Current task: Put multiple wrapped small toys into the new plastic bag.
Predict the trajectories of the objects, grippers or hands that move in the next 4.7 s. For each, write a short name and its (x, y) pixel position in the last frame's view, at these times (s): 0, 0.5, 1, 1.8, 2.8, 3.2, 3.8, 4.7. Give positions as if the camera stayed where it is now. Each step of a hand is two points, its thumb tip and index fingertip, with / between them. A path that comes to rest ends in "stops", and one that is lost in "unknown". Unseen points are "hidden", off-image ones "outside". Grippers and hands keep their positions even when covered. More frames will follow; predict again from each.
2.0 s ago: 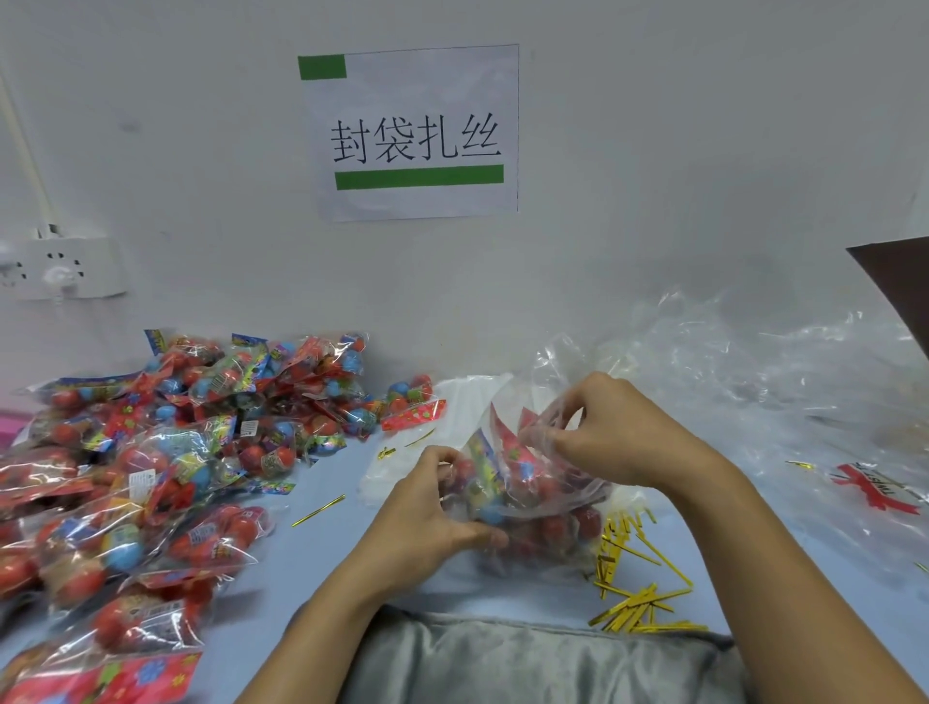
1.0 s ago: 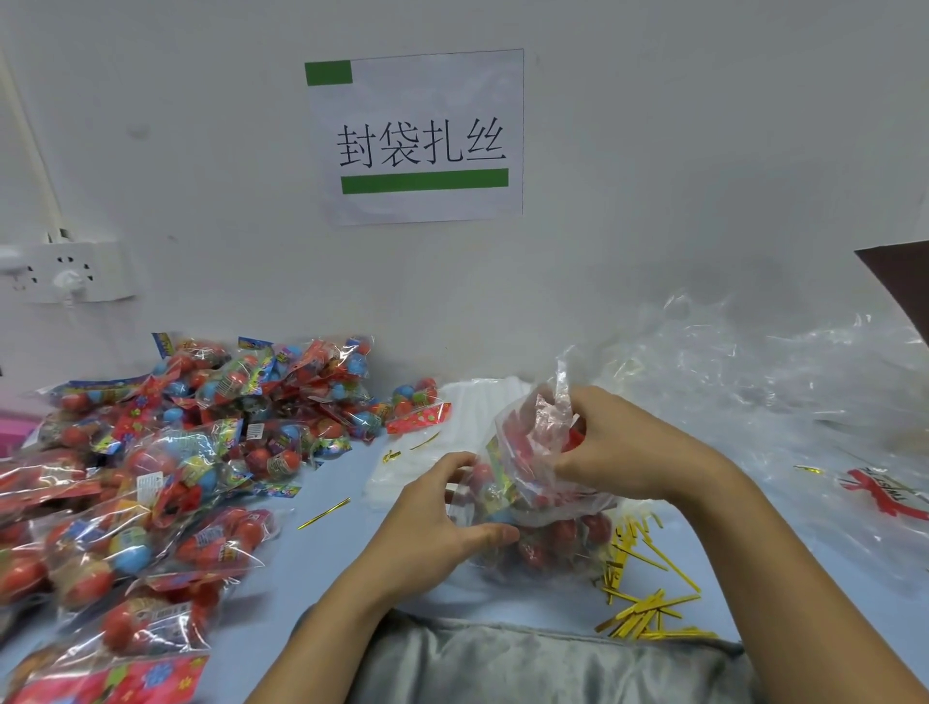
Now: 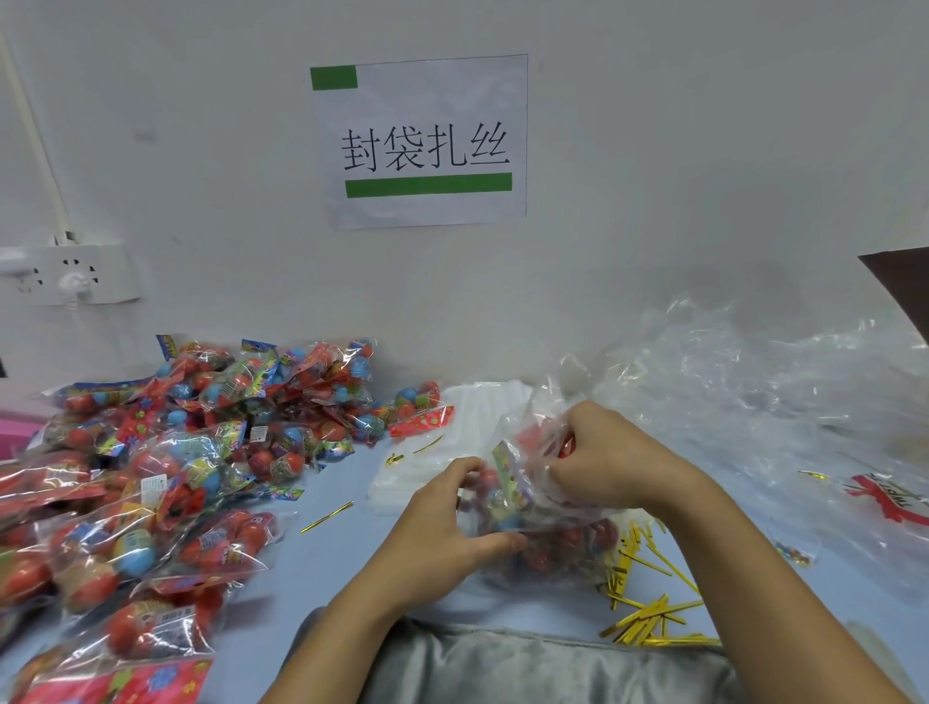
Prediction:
clear plastic bag of wrapped toys: (544, 508) (544, 506) (544, 508) (540, 506) (537, 502) (535, 500) (540, 500) (516, 500)
left hand: (523, 534)/(498, 467) (525, 535)/(501, 469) (524, 537)/(502, 469) (536, 547)/(504, 456) (526, 537)/(488, 471) (526, 536)/(488, 469) (551, 545)/(489, 419) (485, 374)/(481, 381)
right hand: (555, 460)/(578, 467) (576, 453)/(575, 476) (531, 473)/(530, 495) (568, 456)/(534, 482) (606, 452)/(607, 457) (589, 411)/(603, 442) (612, 378)/(579, 387) (574, 410)/(554, 398)

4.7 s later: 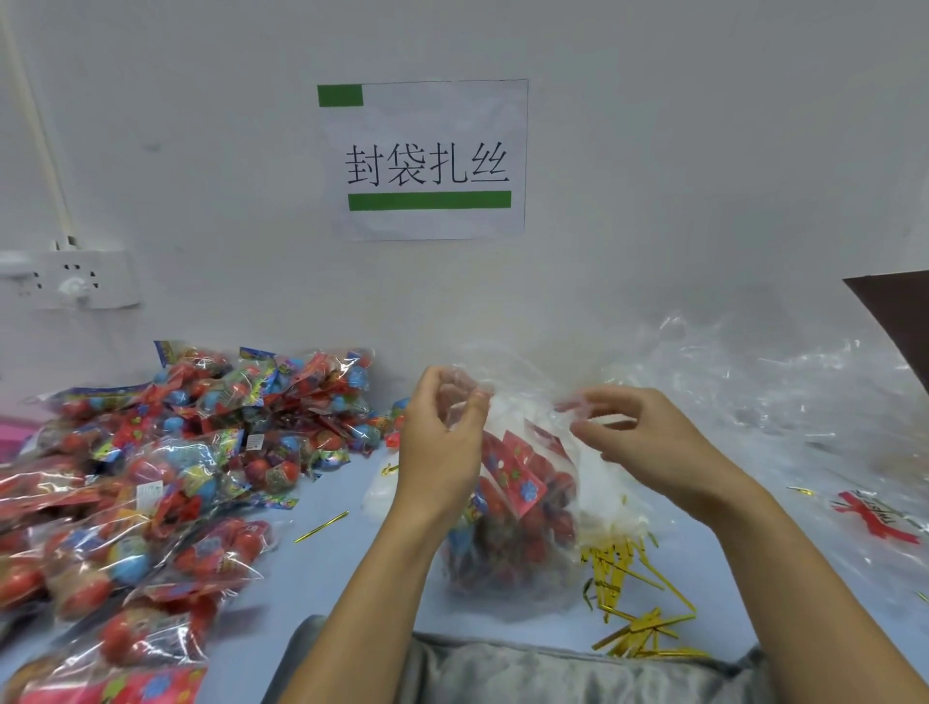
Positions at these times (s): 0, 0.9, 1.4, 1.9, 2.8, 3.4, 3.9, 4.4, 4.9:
clear plastic bag of wrapped toys: (511, 511) (522, 508) (505, 515) (505, 548) (536, 503) (541, 504) (543, 498) (506, 474) (490, 483)
left hand: (483, 387)/(479, 393) (475, 359)/(473, 363) (471, 357)/(476, 364) (556, 407)/(555, 413) (521, 442)/(519, 406) (511, 436)/(541, 421) (465, 417)/(474, 408) (524, 439)/(489, 402) (488, 422)/(510, 456)
right hand: (569, 423)/(550, 411) (599, 370)/(591, 335) (480, 526)/(494, 415) (484, 488)/(470, 480) (525, 430)/(504, 421) (503, 424)/(492, 437) (552, 418)/(543, 423) (538, 401)/(529, 405) (518, 411)/(504, 422)

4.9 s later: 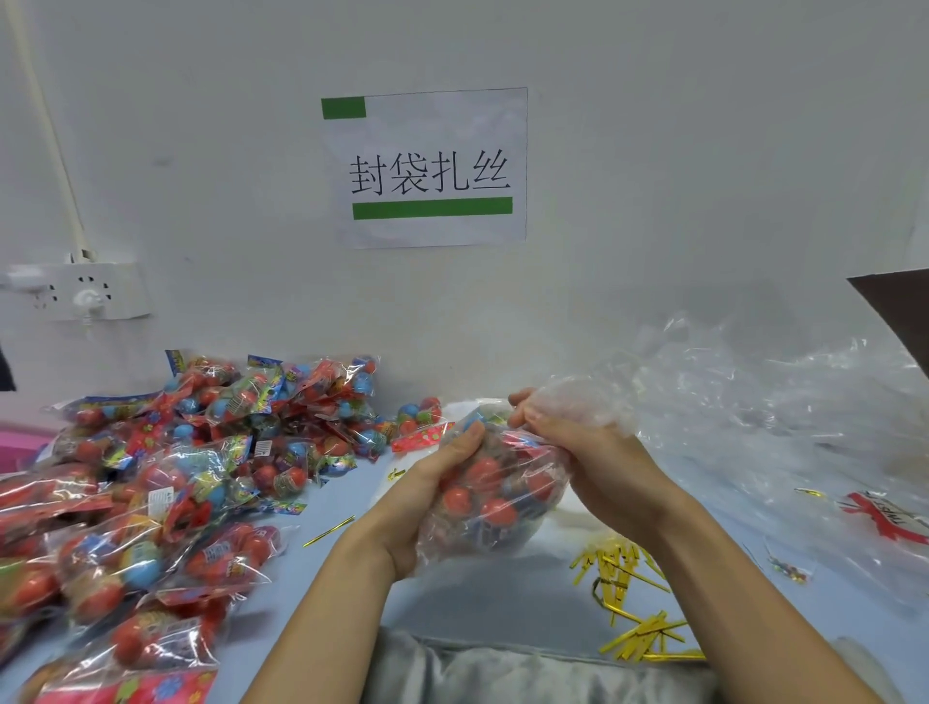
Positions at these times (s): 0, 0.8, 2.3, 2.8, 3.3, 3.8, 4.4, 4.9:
clear plastic bag of wrapped toys: (493, 486) (541, 445) (542, 499) (517, 504) (498, 516) (494, 515) (504, 516) (496, 525)
left hand: (491, 425)/(514, 459) (524, 512)/(527, 436) (475, 431)/(497, 488) (536, 524)/(538, 449) (482, 524)/(513, 453) (464, 491)/(506, 457) (493, 430)/(501, 455) (473, 412)/(495, 416)
right hand: (521, 414)/(507, 425) (570, 398)/(568, 389) (535, 382)/(531, 405) (526, 413)/(521, 438) (518, 456)/(503, 446) (514, 421)/(511, 413) (499, 427)/(499, 408) (490, 469)/(488, 455)

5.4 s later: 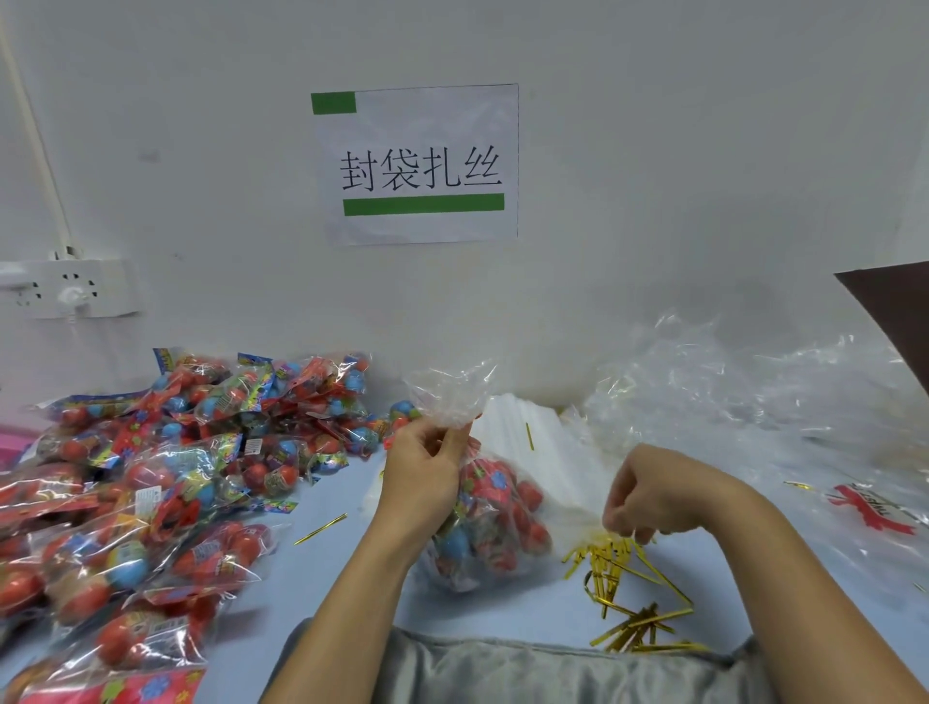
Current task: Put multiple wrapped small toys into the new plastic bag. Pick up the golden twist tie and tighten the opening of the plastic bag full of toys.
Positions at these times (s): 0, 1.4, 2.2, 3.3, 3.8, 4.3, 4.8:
clear plastic bag of wrapped toys: (486, 515) (498, 520) (503, 522) (506, 525) (512, 530) (519, 534) (532, 540)
golden twist tie: hidden (496, 435) (473, 437) hidden hidden hidden hidden
left hand: (465, 412)/(478, 432) (498, 419)/(512, 438) (499, 423)/(511, 446) (501, 422)/(501, 433) (498, 418)/(503, 432) (507, 416)/(514, 432) (515, 426)/(533, 428)
right hand: (612, 524)/(613, 534) (509, 431)/(503, 442) (502, 441)/(490, 447) (497, 452)/(490, 452) (488, 437)/(488, 448) stops

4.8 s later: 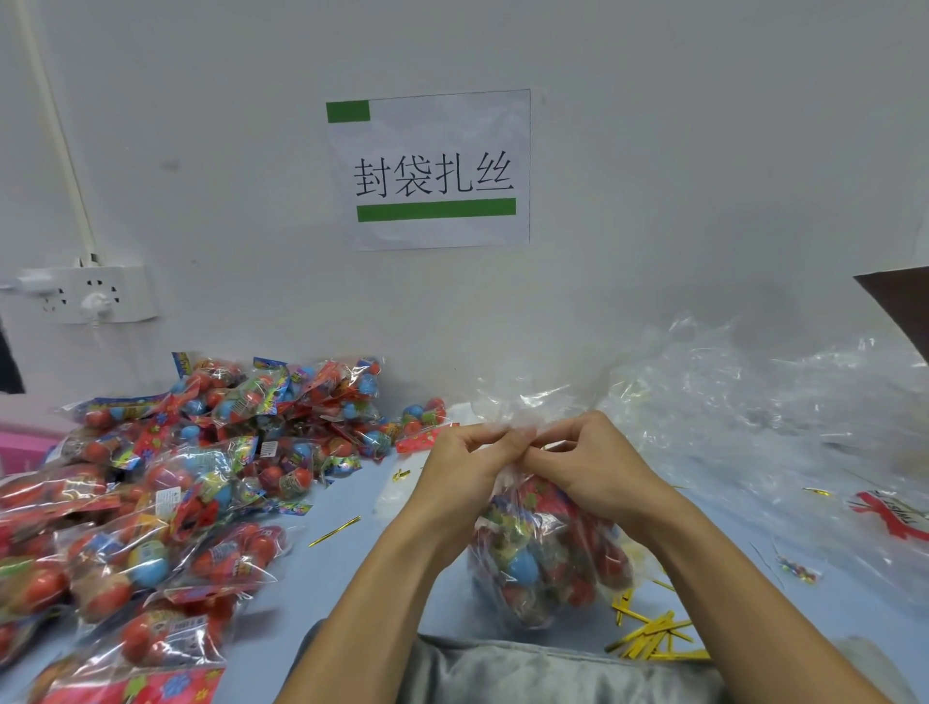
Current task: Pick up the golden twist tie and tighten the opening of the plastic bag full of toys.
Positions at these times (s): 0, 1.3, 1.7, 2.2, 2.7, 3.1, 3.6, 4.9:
clear plastic bag of wrapped toys: (546, 544) (531, 531) (529, 535) (530, 533) (538, 528) stops
golden twist tie: hidden (515, 436) (514, 450) (510, 456) (526, 439) hidden hidden (519, 436)
left hand: (529, 430)/(546, 432) (520, 443)/(520, 451) (510, 450)/(519, 456) (504, 450)/(517, 449) (520, 438)/(524, 434) (511, 433)/(526, 431) (509, 434)/(528, 435) (508, 435)/(520, 447)
right hand: (506, 444)/(496, 453) (518, 431)/(514, 441) (523, 440)/(510, 450) (522, 445)/(517, 449) (531, 439)/(524, 450) (527, 428)/(526, 452) (525, 446)/(528, 461) (522, 434)/(522, 452)

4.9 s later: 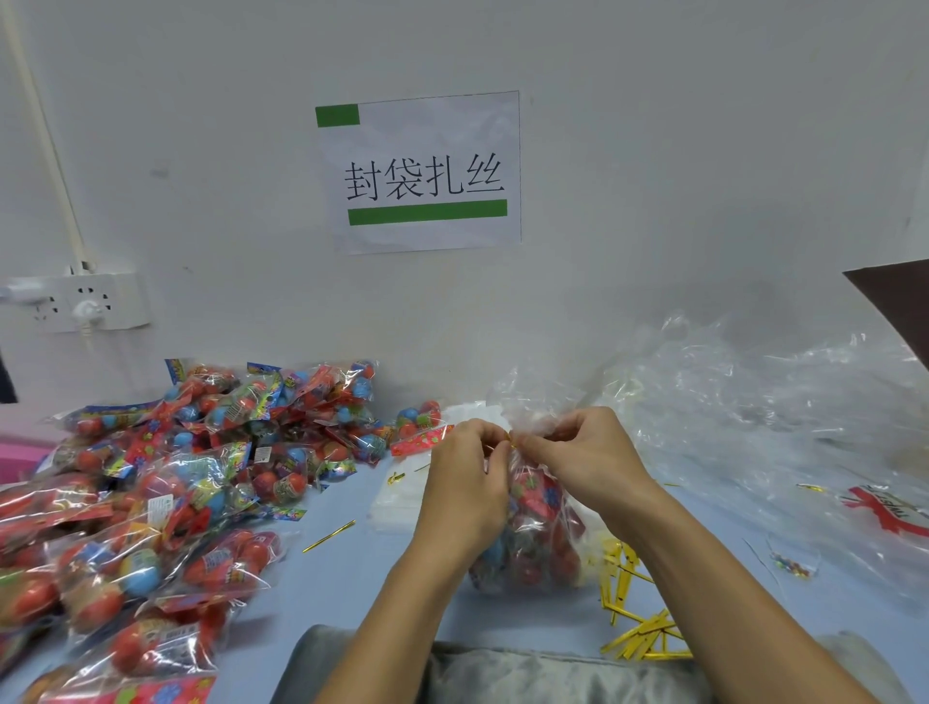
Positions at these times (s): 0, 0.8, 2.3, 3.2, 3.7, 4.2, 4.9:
left hand: (501, 437)/(512, 448) (492, 441)/(512, 438) (513, 437)/(519, 454) (508, 447)/(507, 451) (510, 444)/(499, 459) (502, 444)/(516, 471) (512, 441)/(521, 437)
right hand: (514, 435)/(514, 453) (516, 438)/(526, 456) (516, 437)/(515, 452) (526, 452)/(543, 467) (528, 453)/(542, 464) (524, 445)/(528, 453) (539, 445)/(539, 449)

